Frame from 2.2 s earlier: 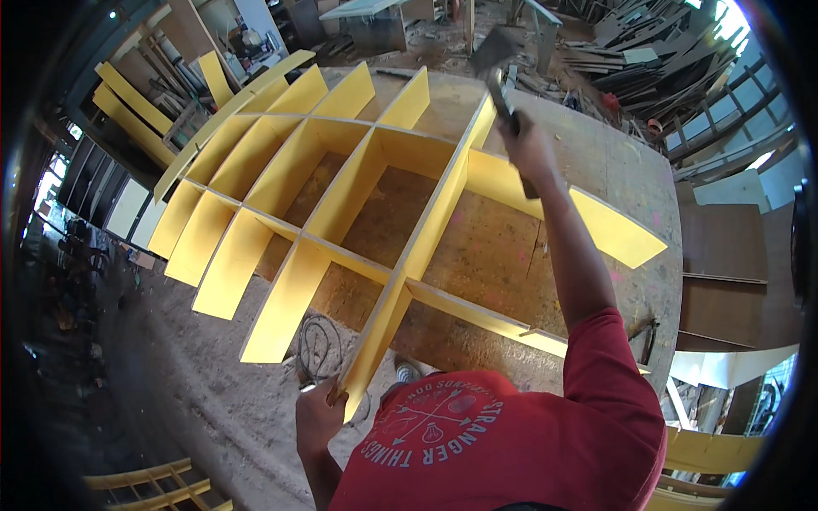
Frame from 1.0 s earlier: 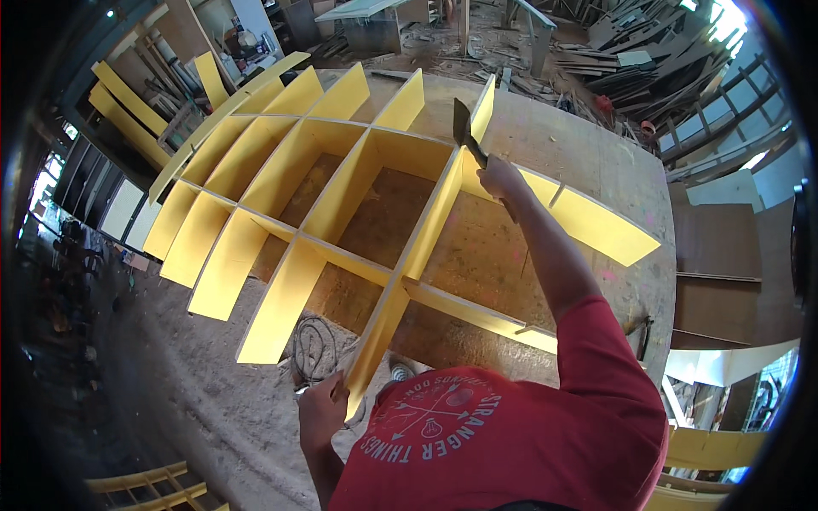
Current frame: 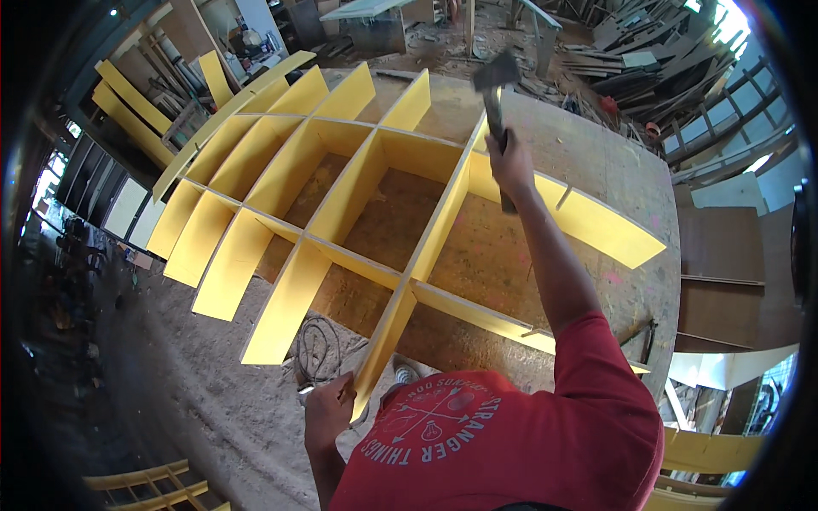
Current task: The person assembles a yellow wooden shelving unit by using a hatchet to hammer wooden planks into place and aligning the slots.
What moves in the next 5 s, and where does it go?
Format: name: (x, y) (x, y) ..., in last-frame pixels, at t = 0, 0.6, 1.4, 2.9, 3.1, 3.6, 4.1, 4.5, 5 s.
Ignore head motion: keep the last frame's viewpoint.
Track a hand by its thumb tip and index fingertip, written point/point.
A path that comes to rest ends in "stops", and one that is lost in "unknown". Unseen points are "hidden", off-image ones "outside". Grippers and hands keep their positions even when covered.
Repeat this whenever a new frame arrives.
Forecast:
hatchet: (495, 118) (490, 154) (477, 161) (423, 362) (347, 387) (198, 346) (167, 301) (169, 270) (149, 301)
slotted yellow plank: (432, 239) (430, 243) (425, 246) (396, 302) stops
left hand: (355, 392)/(353, 375) (351, 388)/(351, 377) (353, 383)/(348, 369) (305, 460)/(296, 447) (272, 469)/(266, 459) (230, 421)/(227, 413) (188, 342)/(189, 335) (166, 284)/(170, 279) (160, 273)/(166, 268)
right hand: (490, 136)/(501, 137) (486, 172)/(496, 175) (474, 183)/(486, 189) (407, 364)/(415, 367) (336, 391)/(346, 392) (199, 370)/(208, 361) (163, 323)/(176, 317) (156, 286)/(171, 280) (140, 306)/(151, 311)

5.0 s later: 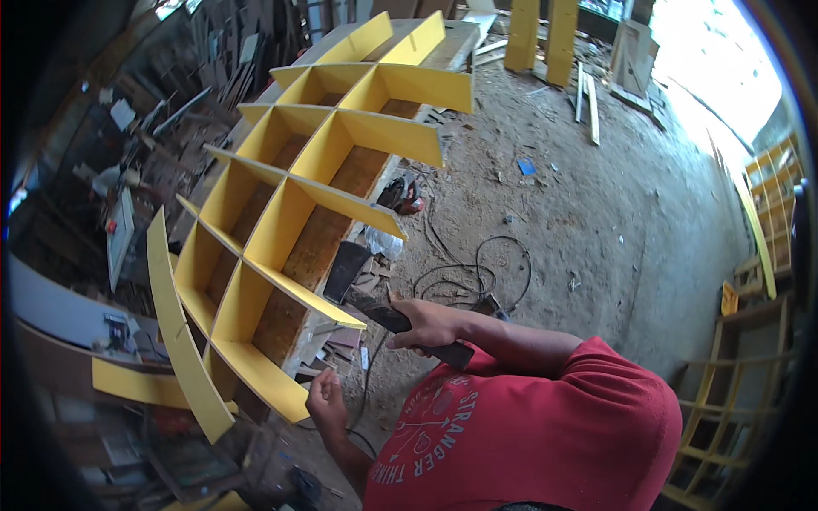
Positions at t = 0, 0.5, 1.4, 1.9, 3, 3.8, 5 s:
hatchet: (377, 310) (445, 369) (350, 423) (446, 409) (567, 195) (516, 101) (466, 23)
slotted yellow plank: (176, 335) (176, 335) (193, 334) (211, 308) (337, 184) (382, 133) (404, 81)
left hand: (334, 379)/(328, 371) (316, 424)/(313, 418) (204, 424)/(210, 415) (217, 392)/(215, 379) (446, 184)/(433, 173) (475, 119)/(458, 114) (475, 52)/(467, 57)
right hand: (389, 347)/(398, 331) (445, 401)/(454, 384) (348, 447)/(357, 434) (435, 430)/(444, 423) (560, 212)/(563, 213) (525, 106)/(528, 111) (467, 25)/(468, 28)

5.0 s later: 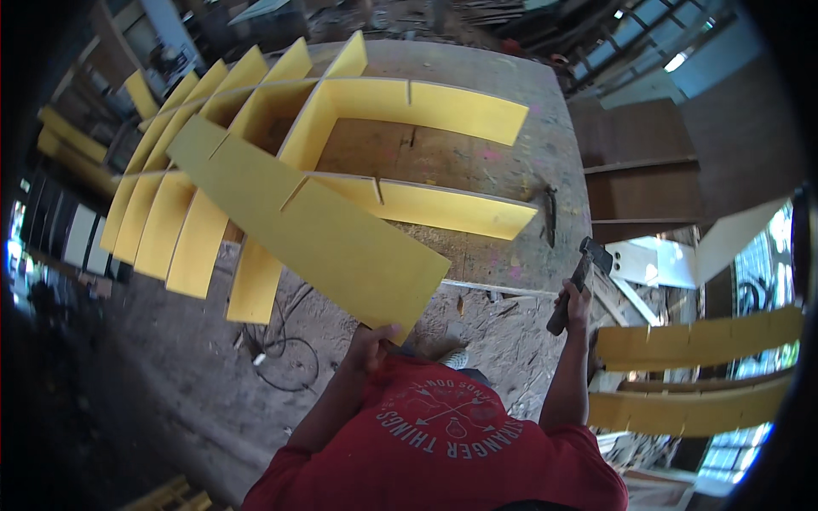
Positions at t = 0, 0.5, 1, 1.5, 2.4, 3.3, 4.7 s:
hatchet: (579, 276) (570, 248) stops
slotted yellow plank: (294, 220) (287, 219) (271, 205) (261, 200) (292, 185) (364, 144) (377, 167)
left hand: (394, 326)/(397, 309) (389, 309)/(380, 294) (351, 325)/(344, 321) (254, 328)/(238, 350) (243, 340)/(229, 352) (294, 300)/(272, 314) (336, 320)/(318, 328)
right hand: (567, 280)/(566, 284) (478, 254)/(484, 248) (391, 291)/(395, 289) (314, 297)/(319, 291) (297, 144)/(288, 142) (358, 108)/(355, 105) (382, 149)/(375, 147)

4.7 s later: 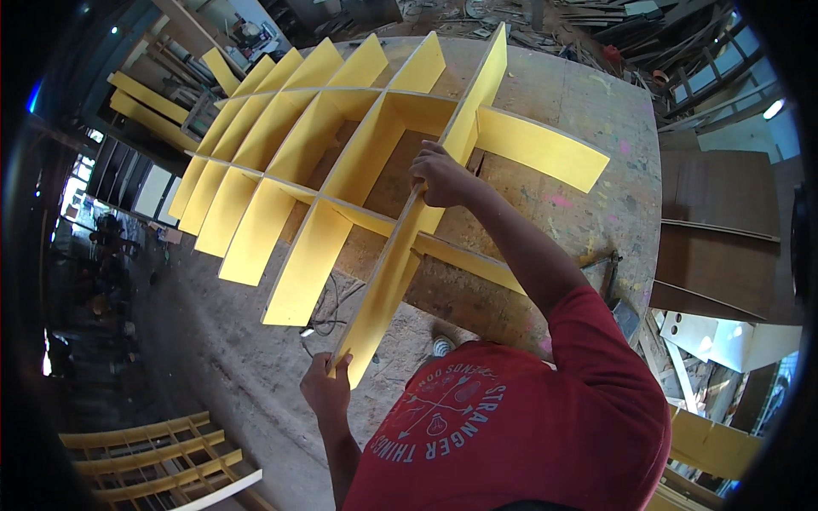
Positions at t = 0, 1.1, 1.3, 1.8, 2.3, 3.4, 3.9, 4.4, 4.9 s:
hatchet: (622, 319) (622, 319) (622, 319) (605, 336) (618, 269) (550, 70) (498, 107) (499, 120) (497, 119)
slotted yellow plank: (415, 217) (427, 210) (420, 215) (427, 208) (429, 213) (449, 188) (453, 172) (458, 182) (457, 180)
left hand: (349, 358)/(332, 360) (375, 308)/(355, 290) (388, 274)/(363, 242) (435, 208)/(423, 195) (432, 219)/(410, 224) (448, 176)/(436, 173) (442, 180)/(436, 173) (449, 185)/(438, 175) (445, 192)/(439, 181)
right hand: (427, 194)/(420, 191) (435, 188)/(421, 178) (540, 228)/(545, 210) (572, 349)/(588, 362) (598, 307)/(605, 300) (533, 108)/(549, 101) (506, 129)/(520, 124) (513, 142)/(522, 134) (506, 141)/(517, 137)

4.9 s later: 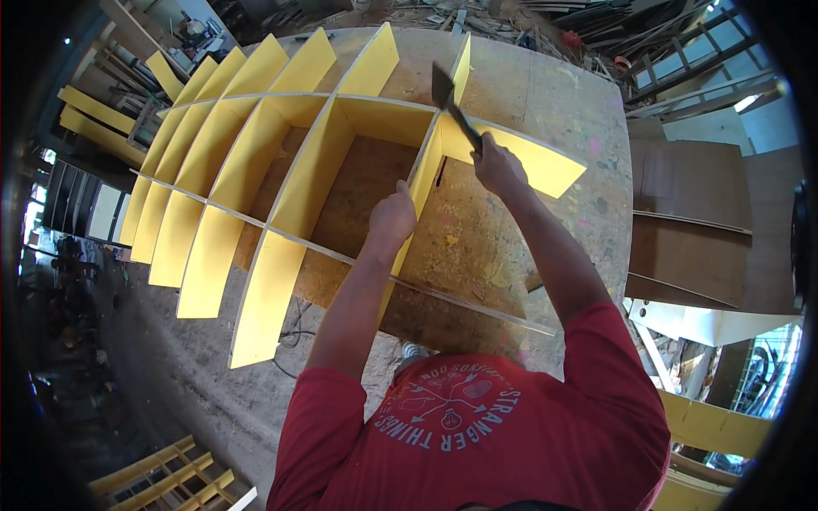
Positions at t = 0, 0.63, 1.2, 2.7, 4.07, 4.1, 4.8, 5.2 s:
hatchet: (460, 120) (452, 122) (460, 255) (569, 329) (598, 291) (598, 291) (602, 279) (602, 279)
slotted yellow plank: (418, 192) (417, 194) (392, 250) (392, 250) (372, 249) (371, 249) (373, 243) (383, 243)
left hand: (405, 207)/(397, 194) (407, 206)/(401, 195) (366, 328)/(343, 295) (351, 368)/(341, 355) (330, 373)/(312, 368) (328, 372)/(311, 368) (330, 361)/(306, 351) (339, 360)/(319, 357)
right hand: (473, 149)/(485, 144) (469, 155)/(480, 146) (474, 290)/(486, 283) (533, 350)/(546, 345) (588, 311)/(601, 304) (588, 312)/(601, 304) (570, 295)/(590, 286) (589, 255)/(598, 254)

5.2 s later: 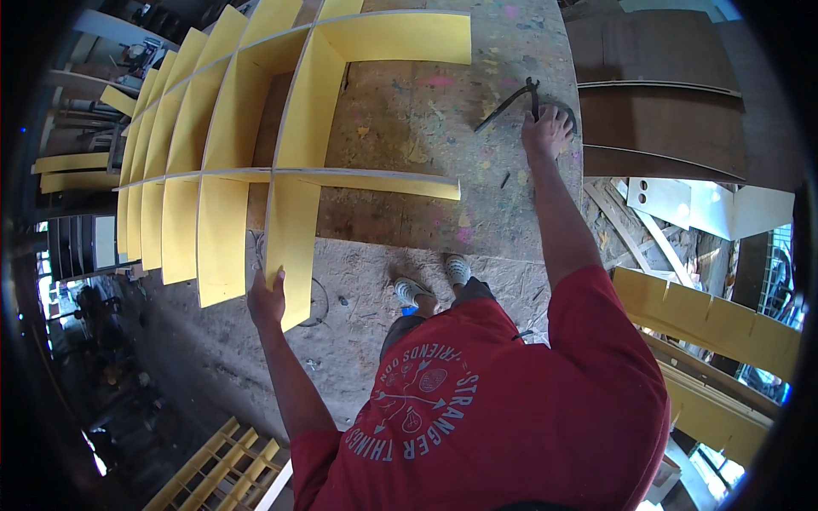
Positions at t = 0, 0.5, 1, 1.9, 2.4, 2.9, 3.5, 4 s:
slotted yellow plank: (300, 153) (300, 148) (300, 148) (311, 156) (311, 173) (307, 154) (283, 169) (283, 169)
left hand: (281, 273)/(266, 276) (282, 272)/(270, 275) (283, 272)/(269, 274) (289, 282)/(281, 281) (287, 287)/(283, 287) (289, 276)/(278, 269) (302, 249)/(323, 237) (282, 303)/(287, 291)
right hand: (529, 116)/(540, 113) (512, 177)/(510, 172) (527, 154)/(529, 148) (432, 160)/(429, 156) (416, 185)/(404, 180) (421, 173)/(415, 154) (323, 288)/(299, 269) (290, 346)/(272, 338)

